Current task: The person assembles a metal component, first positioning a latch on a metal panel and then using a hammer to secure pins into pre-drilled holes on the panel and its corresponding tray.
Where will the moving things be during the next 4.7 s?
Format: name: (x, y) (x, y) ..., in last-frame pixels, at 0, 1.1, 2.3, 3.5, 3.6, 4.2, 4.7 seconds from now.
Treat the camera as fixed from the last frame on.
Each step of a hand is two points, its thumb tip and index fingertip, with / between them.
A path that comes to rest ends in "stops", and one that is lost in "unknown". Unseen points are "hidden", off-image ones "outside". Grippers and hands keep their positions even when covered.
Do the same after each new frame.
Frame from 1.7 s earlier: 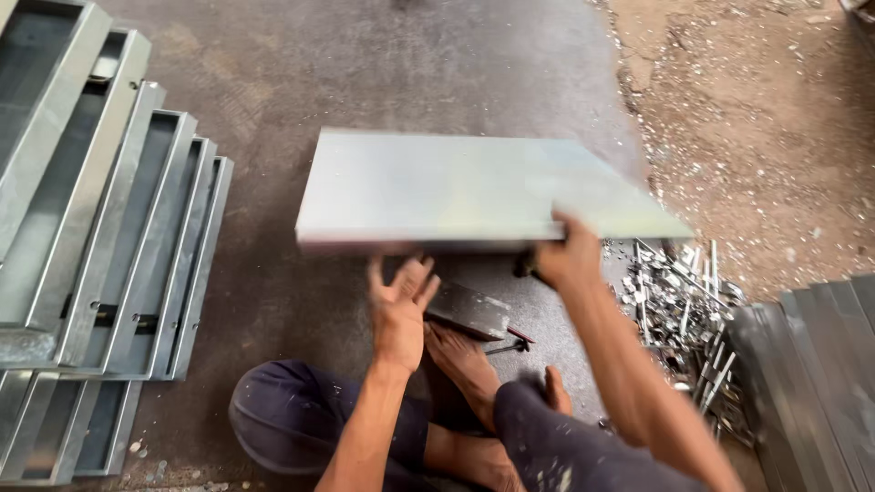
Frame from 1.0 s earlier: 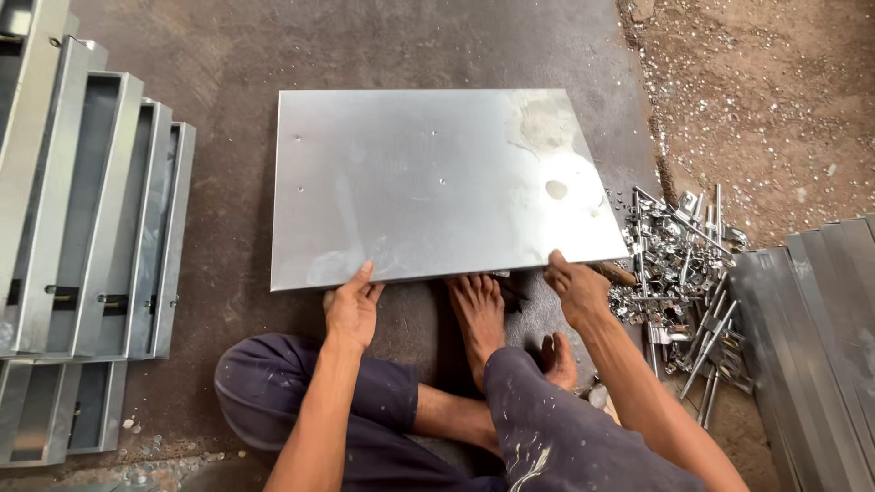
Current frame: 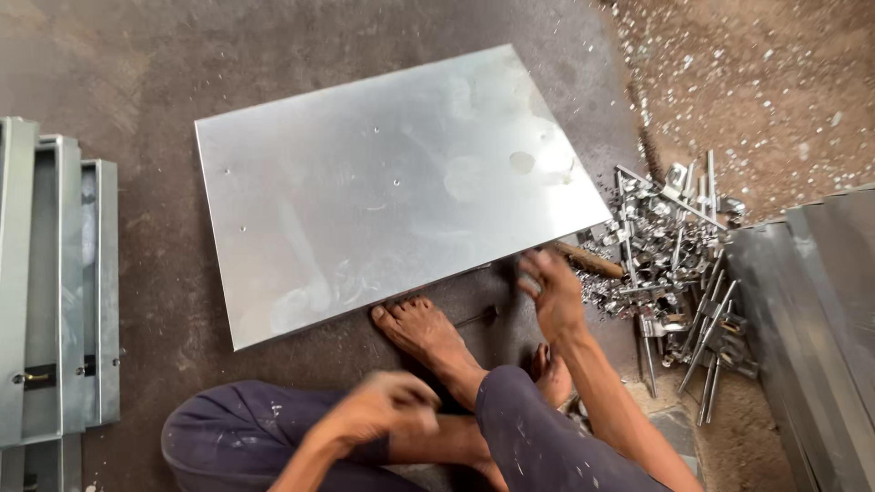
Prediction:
hammer with brownish head and wooden handle: (581, 257) (581, 257) (584, 265) (589, 338) (597, 341) (581, 357) (604, 365)
left hand: (431, 423)/(434, 390) (560, 318)/(564, 304) (536, 295)/(535, 293) (550, 296)/(536, 287) (547, 298)/(539, 287) (575, 291)/(580, 279) (594, 347)/(597, 332)
right hand: (542, 256)/(546, 248) (621, 315)/(624, 308) (593, 271)/(597, 252) (624, 383)/(616, 374) (620, 375)/(617, 364) (621, 341)/(616, 330) (608, 360)/(610, 343)

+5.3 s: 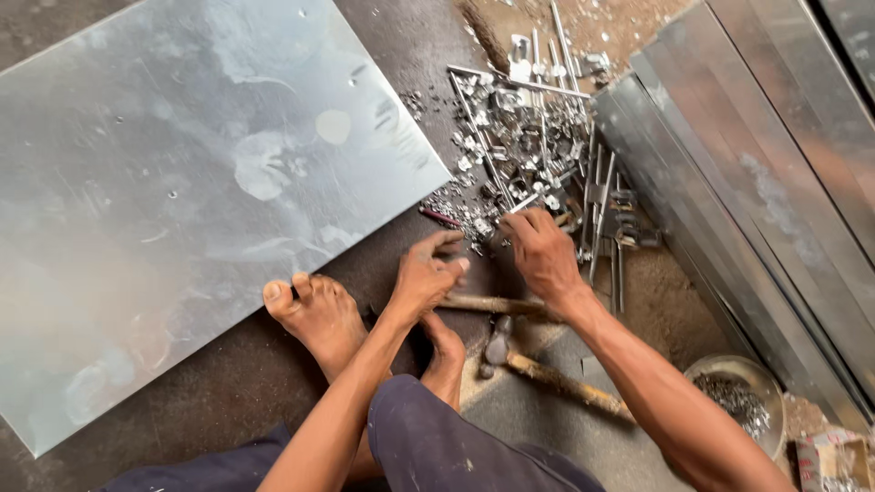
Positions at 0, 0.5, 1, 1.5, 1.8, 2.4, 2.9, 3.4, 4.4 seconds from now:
steel latch rod with hasp: hidden hidden hidden (544, 205) (539, 209) (483, 196) (311, 162) (263, 172) (245, 343)
small steel guide bracket: hidden hidden hidden (466, 269) (436, 252) (159, 291) (159, 291) (122, 263) (256, 419)
small steel guide bracket: hidden hidden hidden hidden hidden (178, 245) (178, 245) (178, 245) (204, 229)
left hand: (464, 264)/(463, 237) (481, 258)/(483, 250) (487, 263)/(479, 252) (480, 257)/(481, 261) (458, 254)/(457, 243) (120, 314)/(105, 295) (201, 296)/(179, 275) (125, 275)/(147, 264) (145, 232)/(152, 226)
right hand: (507, 229)/(502, 216) (501, 220)/(505, 211) (497, 233)/(501, 215) (571, 216)/(574, 205) (559, 224)/(566, 221) (493, 230)/(503, 230) (343, 177)/(321, 214) (273, 209)/(279, 206) (268, 321)/(283, 336)

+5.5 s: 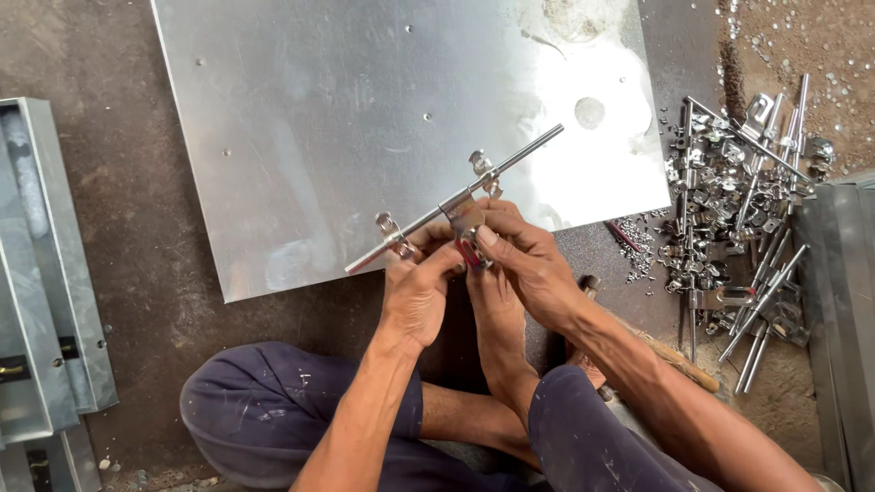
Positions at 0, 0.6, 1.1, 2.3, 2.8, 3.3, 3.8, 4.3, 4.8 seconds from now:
steel latch rod with hasp: (455, 201) (459, 191) (441, 196) (439, 204) (441, 205) (445, 201) (439, 203) (436, 210) (437, 210)
small steel guide bracket: (485, 174) (473, 163) (446, 163) (433, 170) (435, 140) (436, 129) (427, 130) (423, 140) (423, 141)
small steel guide bracket: (395, 235) (430, 238) (440, 228) stops
dark red marking pen: (622, 236) (622, 236) (622, 236) (622, 236) (622, 236) (622, 236) (556, 232) (469, 226) (467, 233)
left hand: (465, 249)/(458, 229) (405, 258)/(404, 234) (438, 240)/(430, 222) (434, 233)/(427, 223) (437, 137)/(413, 124) (447, 219)/(428, 106) (442, 220)/(420, 106) (440, 225)/(419, 123) (441, 225)/(420, 123)
right hand: (489, 233)/(464, 224) (492, 210)/(476, 213) (481, 220)/(459, 196) (493, 213)/(457, 191) (489, 217)/(458, 190) (584, 267)/(579, 258) (631, 257)/(635, 239) (463, 236)/(464, 215) (456, 240)/(454, 223)

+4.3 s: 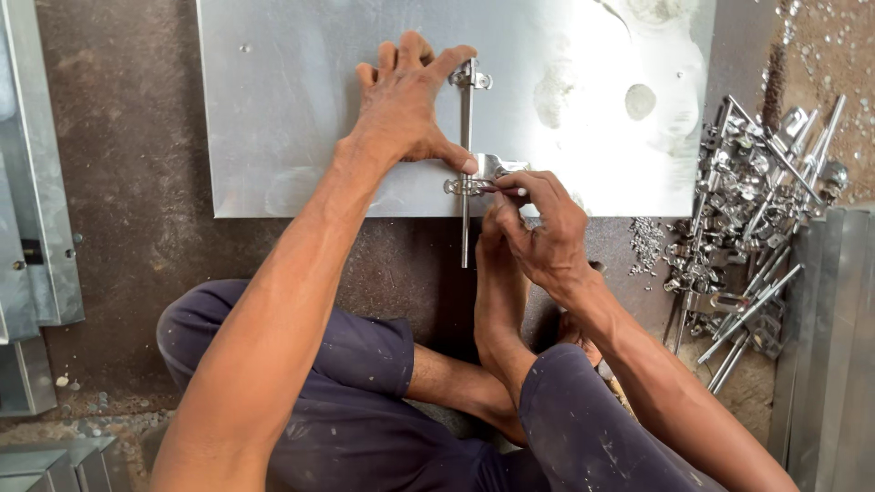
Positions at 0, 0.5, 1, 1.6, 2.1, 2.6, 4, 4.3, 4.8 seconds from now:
steel latch rod with hasp: (468, 164) (466, 164) (464, 163) (466, 166) (468, 164) (468, 164) (449, 166) stops
small steel guide bracket: (472, 79) (472, 80) (473, 81) (473, 83) (473, 79) (467, 77) (452, 77) stops
dark red marking pen: (506, 190) (501, 196) (475, 195) (501, 84) (496, 79) (493, 92) (520, 195) (516, 196) (529, 184)
left hand: (470, 182)/(471, 57) (471, 181)/(473, 57) (472, 178)/(474, 58) (473, 181)/(476, 61) (474, 179)/(479, 59) (473, 177)/(479, 62) (486, 197)/(481, 170) stops
right hand: (499, 200)/(507, 176) (490, 203)/(493, 183) (469, 211)/(464, 186) (499, 80)/(506, 69) (490, 80)/(493, 69) (475, 84)/(477, 68) (514, 200)/(518, 183) (504, 200)/(507, 181) (508, 177)/(508, 163)

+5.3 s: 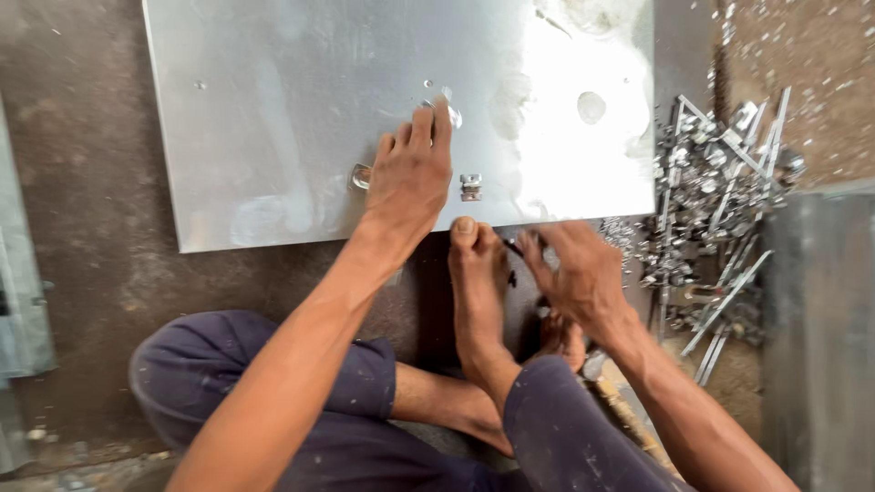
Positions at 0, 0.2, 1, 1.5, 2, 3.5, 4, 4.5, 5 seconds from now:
rectangular sheet metal panel: (421, 87) (421, 87) (440, 30) (475, 82) (469, 85) (483, 101) stops
hammer with brownish head and wooden handle: (558, 280) (558, 280) (558, 280) (558, 280) (558, 280) (554, 271) (598, 279) (588, 287) (597, 269)
steel latch rod with hasp: (396, 178) (382, 266) (379, 306) stops
small steel guide bracket: (446, 112) (446, 252) (449, 250) (449, 250) hidden hidden hidden hidden hidden
small steel latch staple: (470, 187) (475, 185) (546, 223) (546, 223) hidden hidden hidden hidden hidden
dark round-headed metal punch: (511, 279) (511, 279) (511, 279) (511, 279) (511, 279) (470, 187) (473, 182) (499, 193) (504, 187)
left hand: (432, 167)/(438, 101) (400, 292)/(439, 252) (280, 163)/(306, 181) (367, 206)/(377, 209) (393, 251)/(395, 265) (472, 197)/(475, 183) (479, 194)/(481, 182) (498, 202)/(502, 187) (505, 197)/(510, 183)
right hand: (519, 242)/(530, 228) (478, 204)/(484, 189) (666, 157)/(651, 176) (650, 196)/(652, 213) (636, 200)/(627, 213) (573, 323)/(565, 297) (624, 346)/(618, 303) (609, 359)/(611, 316) (625, 343)/(613, 312)

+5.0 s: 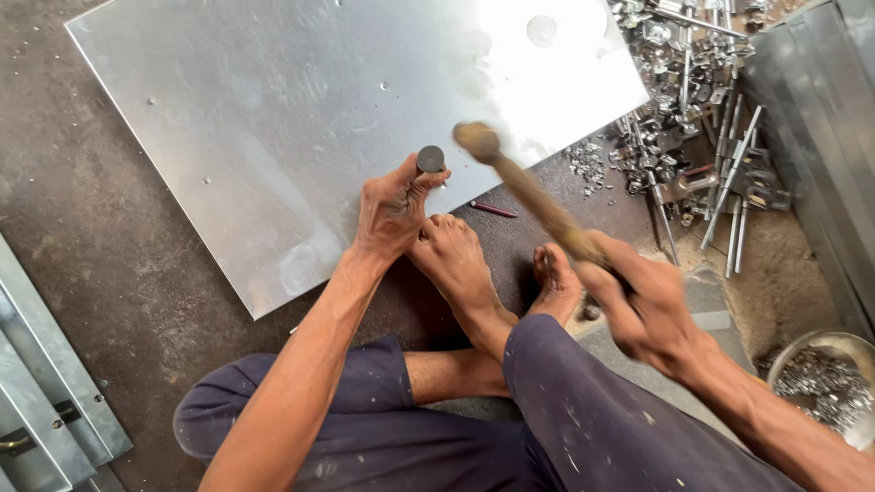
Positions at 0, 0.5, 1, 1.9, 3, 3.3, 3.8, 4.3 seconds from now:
rectangular sheet metal panel: (380, 90) (380, 90) (380, 90) (380, 90) (380, 90) (380, 90) (363, 90) (364, 126)
hammer with brownish head and wooden handle: (543, 205) (553, 222) (532, 228) (626, 199) (575, 209) (555, 209) (639, 17) (453, 174)
dark round-headed metal punch: (429, 164) (422, 182) (415, 185) (464, 140) (474, 150) (475, 154) (140, 237) (161, 181)
left hand: (439, 172)/(437, 157) (422, 190)/(422, 180) (416, 190)/(425, 176) (468, 152)/(467, 141) (474, 165)/(478, 151) (469, 163)/(475, 149) (167, 248)/(177, 254) (198, 183)/(206, 173)
right hand: (593, 267)/(577, 240) (594, 289)/(579, 259) (574, 277)/(564, 248) (646, 257)/(630, 241) (616, 266)/(606, 238) (613, 261)/(604, 236) (598, 106)/(630, 96) (481, 221)/(482, 190)

